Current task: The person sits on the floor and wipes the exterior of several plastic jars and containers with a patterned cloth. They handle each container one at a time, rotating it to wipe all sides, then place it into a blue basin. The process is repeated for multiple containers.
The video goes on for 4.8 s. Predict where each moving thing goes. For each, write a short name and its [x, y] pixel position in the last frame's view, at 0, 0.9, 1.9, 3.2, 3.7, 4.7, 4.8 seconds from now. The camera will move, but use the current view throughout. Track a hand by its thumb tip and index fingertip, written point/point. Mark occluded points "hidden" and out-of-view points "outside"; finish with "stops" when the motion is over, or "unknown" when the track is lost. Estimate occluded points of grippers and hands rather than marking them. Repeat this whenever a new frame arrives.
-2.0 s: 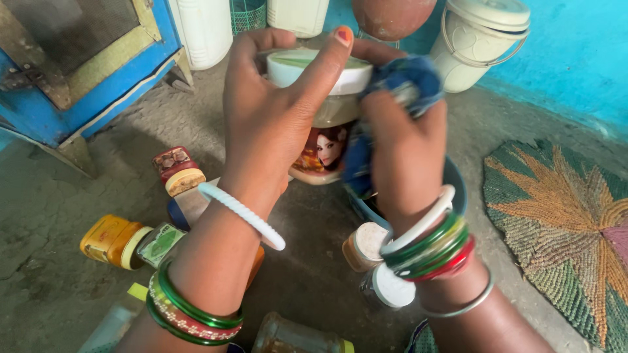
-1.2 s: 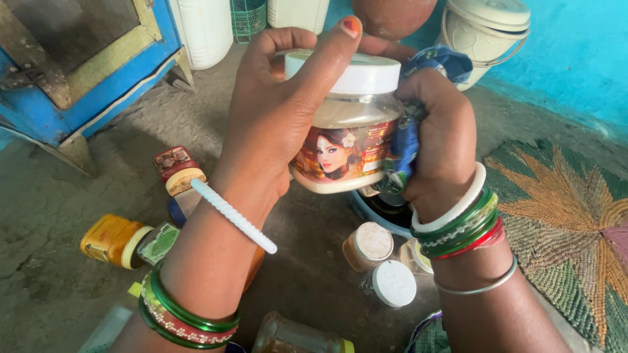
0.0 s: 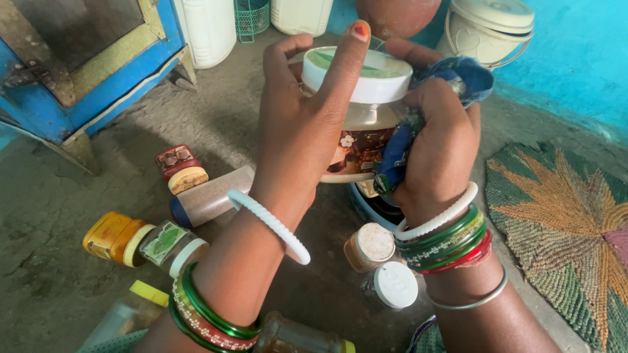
clear cream jar with red label and white leaf-print lid: [357, 116] [316, 93] [319, 98] [344, 83] [372, 109] [348, 71] [334, 65]
blue patterned cloth: [427, 113] [371, 129] [380, 114] [393, 122] [440, 122] [391, 162] [384, 157]
left hand: [365, 31]/[323, 38] [336, 39]/[286, 27] [333, 25]/[297, 29] [394, 78]/[318, 24] [391, 43]/[369, 35] [415, 90]/[289, 31] [397, 85]/[275, 26]
right hand: [420, 92]/[399, 50] [403, 68]/[367, 43] [377, 77]/[360, 45] [439, 63]/[405, 40] [456, 37]/[411, 24] [324, 179]/[329, 121] [366, 108]/[325, 92]

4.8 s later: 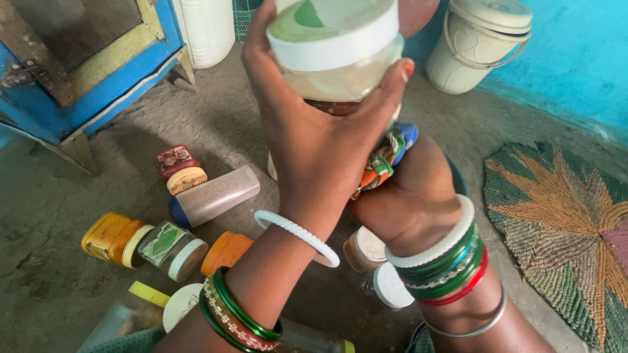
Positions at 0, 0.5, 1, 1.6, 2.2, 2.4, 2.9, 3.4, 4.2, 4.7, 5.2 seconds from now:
clear cream jar with red label and white leaf-print lid: [339, 64] [404, 90] [338, 65] [403, 80] [357, 66] [374, 74] [348, 69] [372, 93] [384, 94] [354, 73] [389, 93]
blue patterned cloth: [388, 157] [496, 114] [396, 148] [404, 141] [412, 135] [436, 120] [415, 94] [448, 89] [455, 104] [432, 83] [449, 113]
left hand: [402, 85]/[280, 24] [469, 78]/[346, 34] [404, 81]/[285, 17] [464, 93]/[354, 31] [413, 78]/[312, 5] [418, 84]/[351, 10] [399, 66]/[326, 17] [409, 57]/[370, 34] [426, 51]/[395, 23] [412, 29]/[351, 16] [396, 6]/[383, 44]
right hand: [370, 107]/[328, 90] [423, 89]/[425, 53] [390, 93]/[345, 82] [470, 51]/[422, 21] [432, 63]/[398, 61] [454, 44]/[416, 35] [436, 62]/[445, 28] [462, 26]/[442, 29] [451, 58]/[428, 62] [442, 67]/[426, 36] [471, 42]/[435, 38]

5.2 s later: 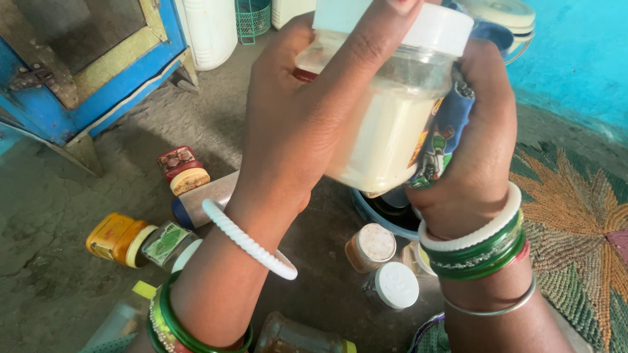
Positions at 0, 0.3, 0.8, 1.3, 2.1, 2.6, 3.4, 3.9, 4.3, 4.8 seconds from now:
clear cream jar with red label and white leaf-print lid: [388, 98] [368, 91] [358, 91] [361, 88] [376, 92] [352, 87] [317, 61] [401, 107] [331, 70] [411, 113]
blue patterned cloth: [449, 118] [442, 79] [417, 99] [420, 98] [425, 114] [404, 108] [371, 119] [454, 133] [389, 114] [438, 28]
left hand: [395, 13]/[382, 49] [384, 50]/[365, 24] [396, 27]/[357, 34] [387, 17]/[357, 22] [397, 36]/[345, 25] [373, 41]/[341, 32] [357, 53]/[314, 5] [437, 51]/[417, 47] [367, 48]/[324, 10] [454, 90]/[423, 48]
right hand: [471, 47]/[435, 43] [465, 53]/[433, 36] [454, 61]/[424, 39] [451, 47]/[426, 17] [457, 44]/[433, 18] [439, 48]/[416, 22] [438, 60]/[402, 29] [475, 43]/[425, 24] [441, 47]/[401, 12] [475, 43]/[418, 25]

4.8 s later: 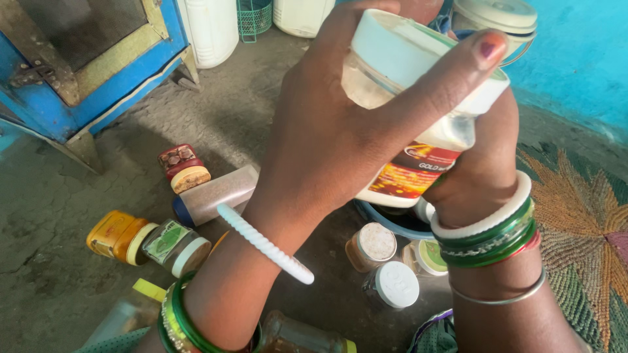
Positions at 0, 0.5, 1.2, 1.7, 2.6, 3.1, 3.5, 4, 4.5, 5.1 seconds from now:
clear cream jar with red label and white leaf-print lid: [417, 110] [344, 76] [381, 95] [385, 105] [370, 96] [361, 92] [341, 70] [387, 91] [362, 88] [331, 69]
blue patterned cloth: [444, 24] [397, 122] [424, 116] [438, 130] [422, 119] [407, 121] [389, 126] [437, 111] [416, 106] [380, 111]
left hand: [463, 86]/[429, 44] [399, 36]/[331, 16] [385, 38]/[342, 9] [442, 31]/[372, 22] [414, 30]/[362, 29] [389, 21]/[349, 30] [404, 57]/[330, 9] [451, 89]/outside [399, 53]/[331, 27] [365, 43]/[309, 12]
right hand: [481, 40]/[424, 22] [442, 51]/[398, 27] [473, 45]/[427, 27] [466, 31]/[426, 17] [469, 38]/[432, 24] [455, 42]/[417, 22] [444, 47]/[396, 32] [491, 31]/[440, 16] [465, 39]/[427, 22] [434, 82]/[405, 30]

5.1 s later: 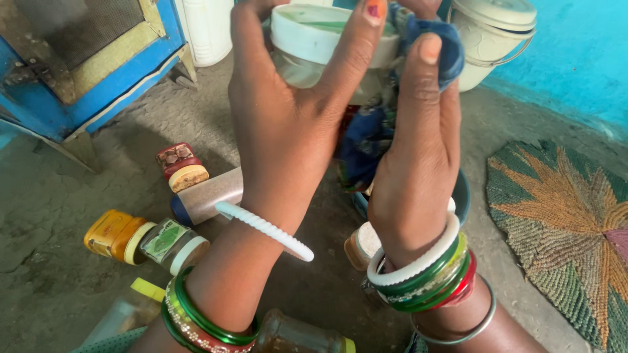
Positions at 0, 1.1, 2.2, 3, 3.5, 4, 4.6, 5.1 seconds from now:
clear cream jar with red label and white leaf-print lid: [334, 71] [358, 98] [350, 70] [349, 93] [375, 147] [372, 160] [342, 125] [350, 136]
blue patterned cloth: [383, 113] [409, 115] [387, 158] [387, 80] [391, 109] [418, 141] [346, 208] [342, 302]
left hand: [368, 45]/[312, 13] [409, 77]/[351, 21] [409, 78]/[307, 8] [388, 112]/[335, 24] [396, 184]/[360, 81] [398, 192]/[363, 66] [373, 123]/[311, 65] [379, 130]/[318, 86]
right hand: [438, 84]/[408, 32] [460, 37]/[415, 33] [389, 96]/[351, 77] [377, 71]/[376, 48] [372, 74]/[356, 75] [401, 103]/[384, 110] [353, 156]/[340, 159] [360, 174]/[351, 154]

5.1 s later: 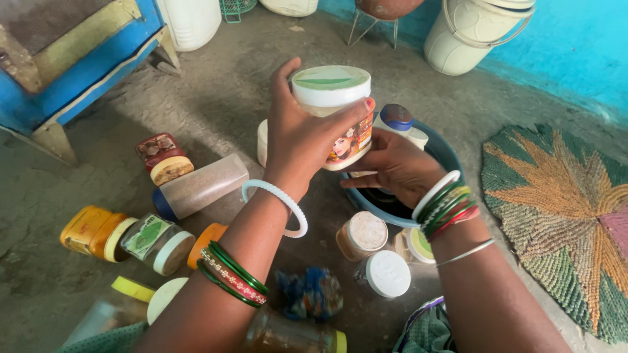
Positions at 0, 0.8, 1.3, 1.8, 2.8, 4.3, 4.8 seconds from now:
clear cream jar with red label and white leaf-print lid: [336, 116] [385, 138] [400, 176] [409, 184] [411, 197] hidden [406, 202]
left hand: [366, 107]/[300, 62] [417, 150]/[350, 103] [419, 198]/[373, 150] [415, 205]/[391, 158] [413, 218]/[392, 172] [363, 207]/[369, 194] [344, 226]/[352, 193]
right hand: [348, 157]/[339, 136] [401, 184]/[387, 147] [415, 194]/[400, 159] [416, 193]/[407, 158] [416, 208]/[415, 173] [375, 199]/[375, 196] [344, 238]/[351, 235]

